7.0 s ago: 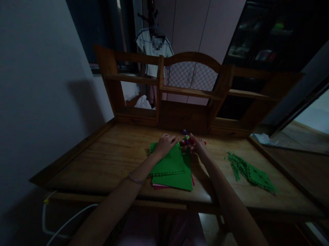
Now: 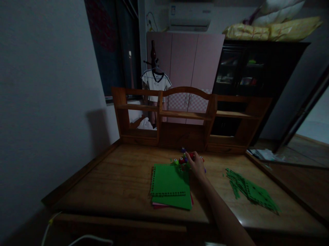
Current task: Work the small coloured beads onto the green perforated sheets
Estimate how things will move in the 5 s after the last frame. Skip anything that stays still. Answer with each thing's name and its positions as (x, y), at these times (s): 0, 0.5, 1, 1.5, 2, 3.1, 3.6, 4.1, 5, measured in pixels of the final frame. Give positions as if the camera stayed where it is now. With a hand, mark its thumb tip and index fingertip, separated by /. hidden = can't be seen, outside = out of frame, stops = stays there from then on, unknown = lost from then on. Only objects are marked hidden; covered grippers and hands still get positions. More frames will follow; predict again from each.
red bead-like paper punch: (192, 156) (192, 156) (189, 156) (188, 157) (185, 157) hidden (194, 155) (194, 155) hidden

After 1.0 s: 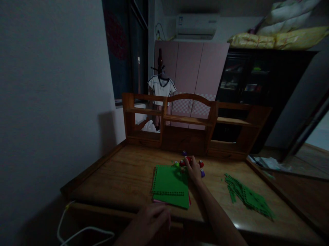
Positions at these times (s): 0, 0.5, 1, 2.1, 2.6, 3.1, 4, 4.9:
green perforated sheet: (169, 180) (169, 180) (170, 180) (170, 182) (170, 182) (170, 181) (168, 175) (177, 162)
left hand: (168, 211)/(169, 227) (175, 150)/(176, 151) (174, 153)/(175, 153) (174, 157)/(173, 160) (175, 159)/(174, 163) (176, 159)/(175, 163) (174, 153)/(172, 158) (175, 157)/(175, 157)

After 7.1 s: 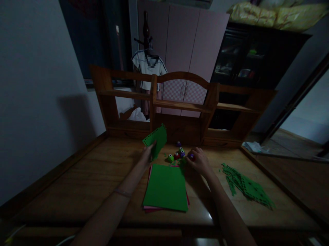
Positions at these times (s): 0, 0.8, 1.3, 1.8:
green perforated sheet: (157, 141) (171, 154) stops
green bead-like paper punch: (185, 161) (189, 147) stops
left hand: (157, 142)/(157, 143) (168, 150)/(167, 148) stops
right hand: (188, 157)/(190, 157) (190, 149)/(190, 146) stops

